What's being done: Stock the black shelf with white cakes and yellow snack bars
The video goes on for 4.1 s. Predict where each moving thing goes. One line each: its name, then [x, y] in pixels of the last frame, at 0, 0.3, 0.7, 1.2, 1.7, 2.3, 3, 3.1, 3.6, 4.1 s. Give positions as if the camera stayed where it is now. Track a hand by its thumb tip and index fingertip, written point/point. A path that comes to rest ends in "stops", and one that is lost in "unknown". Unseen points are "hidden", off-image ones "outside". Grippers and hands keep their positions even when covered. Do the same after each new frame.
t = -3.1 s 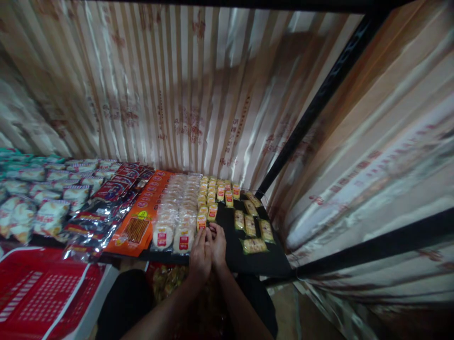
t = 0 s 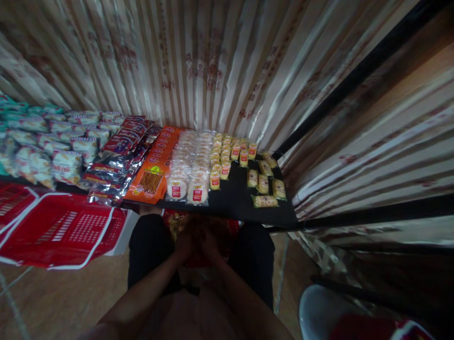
yellow snack bar with red label: hidden hidden [204, 229] [219, 217] [231, 196] [225, 179] [224, 177] stops
left hand: [195, 237]/[197, 229] [196, 236]/[195, 232] [202, 237]/[203, 230] [216, 227]/[217, 217] [226, 207]/[228, 198] [219, 201]/[220, 185] stops
right hand: [201, 236]/[198, 225] [203, 234]/[199, 229] [208, 235]/[205, 238] [222, 225]/[220, 217] [236, 202]/[234, 196] [231, 183]/[229, 177] [227, 181]/[230, 173] [226, 181]/[228, 173] [227, 179]/[227, 171] [227, 173]/[230, 168]

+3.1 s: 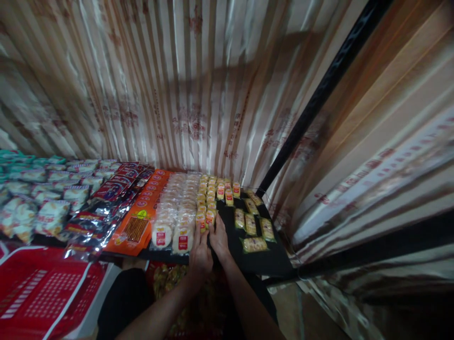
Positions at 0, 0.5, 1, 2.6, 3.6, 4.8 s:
left hand: [204, 248]/[209, 229] [205, 246]/[209, 228] [203, 247]/[208, 229] [209, 236]/[211, 219] [211, 238]/[212, 223] [185, 310]/[190, 303]

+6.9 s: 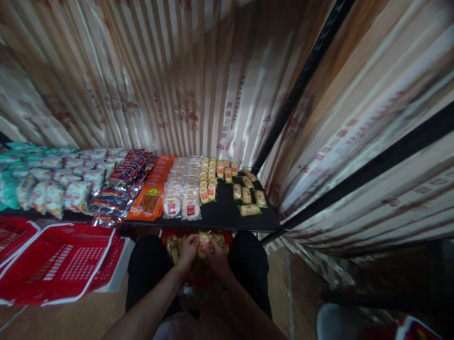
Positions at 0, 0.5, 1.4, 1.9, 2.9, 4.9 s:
yellow snack bar with red label: [204, 240] [212, 213] [206, 201] stops
right hand: [203, 245]/[201, 241] [213, 216]/[214, 210] [209, 208]/[209, 200] [210, 209]/[210, 200] [210, 211]/[208, 199] [214, 240]/[209, 238]

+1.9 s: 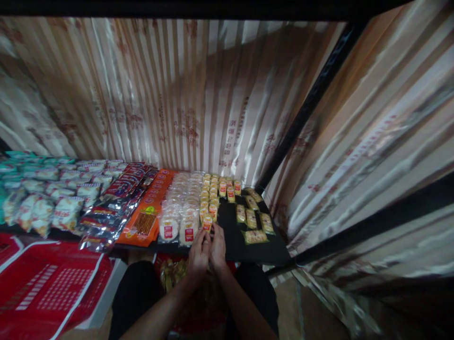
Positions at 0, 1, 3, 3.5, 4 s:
yellow snack bar with red label: hidden hidden hidden [206, 269] [211, 283]
right hand: [210, 234]/[210, 222] [209, 235]/[208, 221] [213, 269]/[208, 265] [206, 272]/[206, 278] [212, 297]/[211, 298]

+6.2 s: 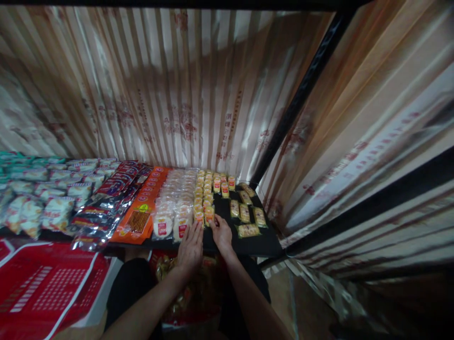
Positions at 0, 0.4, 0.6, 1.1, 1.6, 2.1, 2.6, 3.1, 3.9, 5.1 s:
left hand: [200, 243]/[204, 228] [199, 243]/[204, 228] [199, 243]/[205, 228] [201, 244]/[206, 228] [198, 245]/[205, 230] [203, 244]/[205, 232] [203, 245]/[205, 233] [204, 245]/[205, 233] [204, 272]/[211, 259] unknown
right hand: [212, 220]/[213, 215] [210, 221]/[211, 213] [208, 221]/[210, 212] [207, 217]/[213, 208] [211, 207]/[215, 202] [212, 203]/[214, 198] [212, 199]/[213, 195] [216, 199]/[217, 194] [216, 247]/[210, 240] [209, 264]/[204, 268]

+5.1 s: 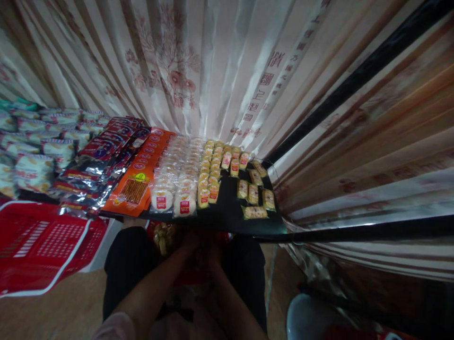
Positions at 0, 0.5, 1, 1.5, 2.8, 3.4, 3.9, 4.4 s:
yellow snack bar with red label: hidden hidden [198, 237] [208, 241] [215, 199] [213, 197] stops
right hand: [207, 236]/[202, 238] [203, 243]/[201, 233] [206, 243]/[204, 234] [211, 249]/[211, 237] [215, 204]/[219, 194] unknown

